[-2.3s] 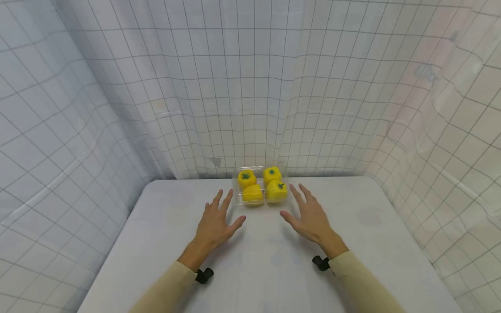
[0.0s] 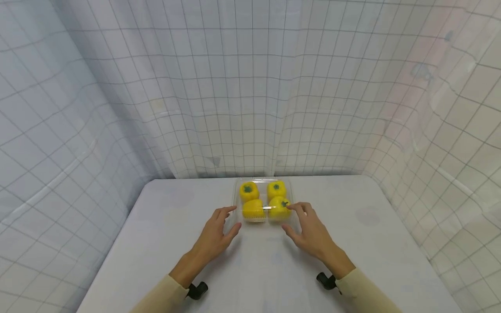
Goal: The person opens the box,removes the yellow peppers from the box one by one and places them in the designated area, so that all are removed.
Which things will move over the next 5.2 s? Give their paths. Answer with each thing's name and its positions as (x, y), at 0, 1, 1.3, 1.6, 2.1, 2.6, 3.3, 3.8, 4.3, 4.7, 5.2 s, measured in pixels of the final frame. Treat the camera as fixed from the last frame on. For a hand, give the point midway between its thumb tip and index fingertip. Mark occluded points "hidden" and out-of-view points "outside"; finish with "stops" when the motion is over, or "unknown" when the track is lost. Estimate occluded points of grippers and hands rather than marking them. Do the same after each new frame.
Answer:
clear plastic clamshell box: (265, 201) (268, 217) (269, 220) stops
yellow bell pepper: (276, 189) (282, 204) stops
yellow bell pepper: (279, 208) (286, 225) (287, 228) stops
left hand: (231, 215) (234, 231) (234, 233) (234, 235) (234, 236) (232, 234) stops
right hand: (277, 217) (284, 233) (286, 236) (286, 238) (285, 236) (266, 234) (242, 237) (232, 242) stops

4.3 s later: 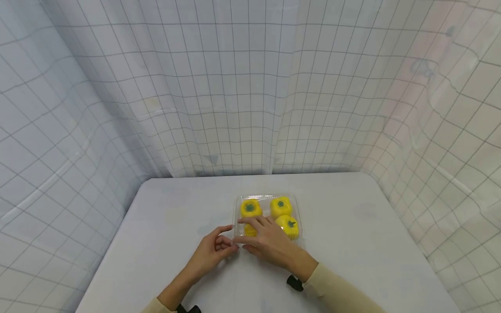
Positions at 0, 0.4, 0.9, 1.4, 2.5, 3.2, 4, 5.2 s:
right hand: (230, 244) (231, 246) (232, 244) (233, 243) (232, 245) (229, 243) (240, 236) (273, 227)

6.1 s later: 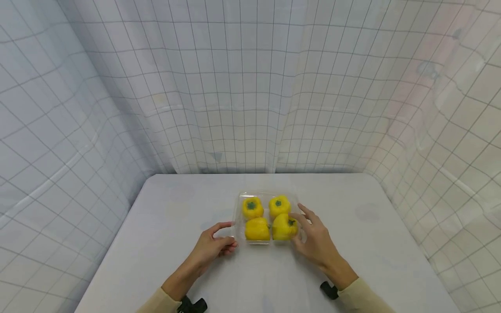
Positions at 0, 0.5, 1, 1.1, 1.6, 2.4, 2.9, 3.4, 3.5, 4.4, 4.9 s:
right hand: (285, 225) (290, 217) (291, 207) (290, 206) (293, 200) (292, 192) (287, 190) (287, 191) (287, 192) (285, 197) (277, 199)

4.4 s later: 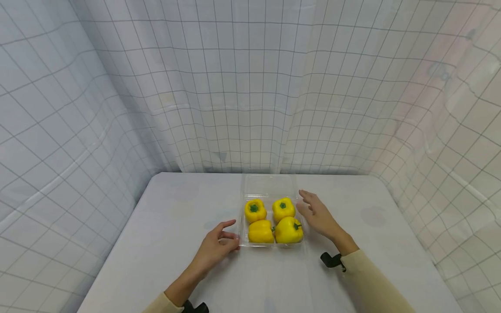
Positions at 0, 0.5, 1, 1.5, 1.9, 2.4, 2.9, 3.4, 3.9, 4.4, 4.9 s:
yellow bell pepper: (283, 209) (283, 209) (283, 209) (283, 209) (282, 208) (283, 207) (285, 205) (286, 201) (290, 198) (297, 195) (305, 194)
left hand: (230, 231) (233, 231) (237, 229) stops
right hand: (290, 197) (281, 199) (272, 203) (267, 207) (268, 208) (268, 207) (270, 203) (272, 199) (276, 196) (284, 192) (292, 191)

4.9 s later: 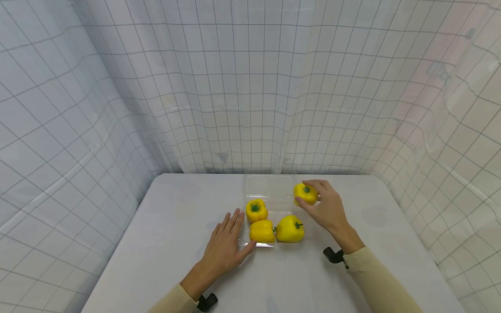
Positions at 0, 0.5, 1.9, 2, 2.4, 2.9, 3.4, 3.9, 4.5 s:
yellow bell pepper: (305, 194) (312, 194) (319, 204) stops
right hand: (292, 191) (300, 191) (306, 200) (307, 200) (306, 200) (306, 200) (307, 199) (305, 199) (297, 204)

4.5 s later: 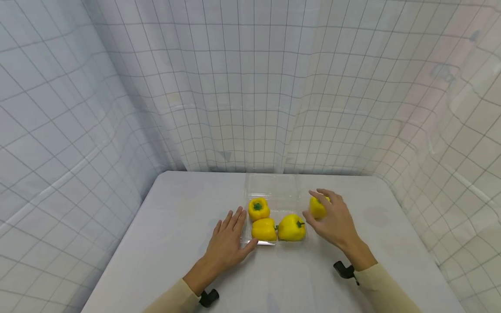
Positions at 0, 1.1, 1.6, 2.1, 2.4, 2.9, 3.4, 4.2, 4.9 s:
yellow bell pepper: (292, 228) (292, 228) (292, 228) (292, 228) (292, 228) (292, 228) (293, 225) (296, 221) (299, 216)
right hand: (299, 203) (280, 223) (278, 225) (278, 225) (278, 225) (278, 223) (280, 221) (283, 216) (287, 213)

